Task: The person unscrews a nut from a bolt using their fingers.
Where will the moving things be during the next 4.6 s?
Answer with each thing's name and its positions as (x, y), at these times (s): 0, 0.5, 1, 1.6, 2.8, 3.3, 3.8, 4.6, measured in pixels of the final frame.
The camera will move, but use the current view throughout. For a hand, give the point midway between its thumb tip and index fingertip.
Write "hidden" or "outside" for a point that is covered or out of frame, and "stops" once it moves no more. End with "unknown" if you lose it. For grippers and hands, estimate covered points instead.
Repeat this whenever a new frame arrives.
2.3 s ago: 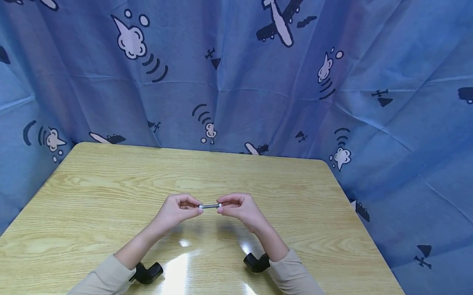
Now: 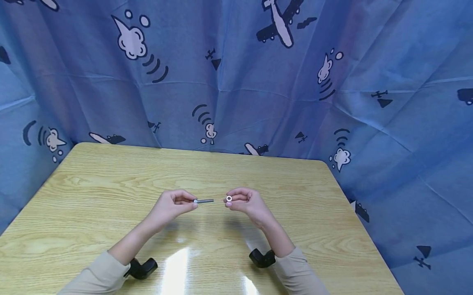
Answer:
silver metal bolt: (204, 201) (202, 199) (197, 199) (195, 202) (197, 206) (197, 210) (196, 214) (195, 215)
silver hex nut: (229, 198) (232, 199) (233, 200) (231, 202) (227, 206) (225, 210) stops
left hand: (206, 203) (204, 201) (200, 200) (197, 202) (200, 206) (200, 210) (200, 213) (198, 216)
right hand: (235, 200) (238, 201) (239, 201) (237, 203) (233, 207) (232, 211) (232, 214) (232, 215)

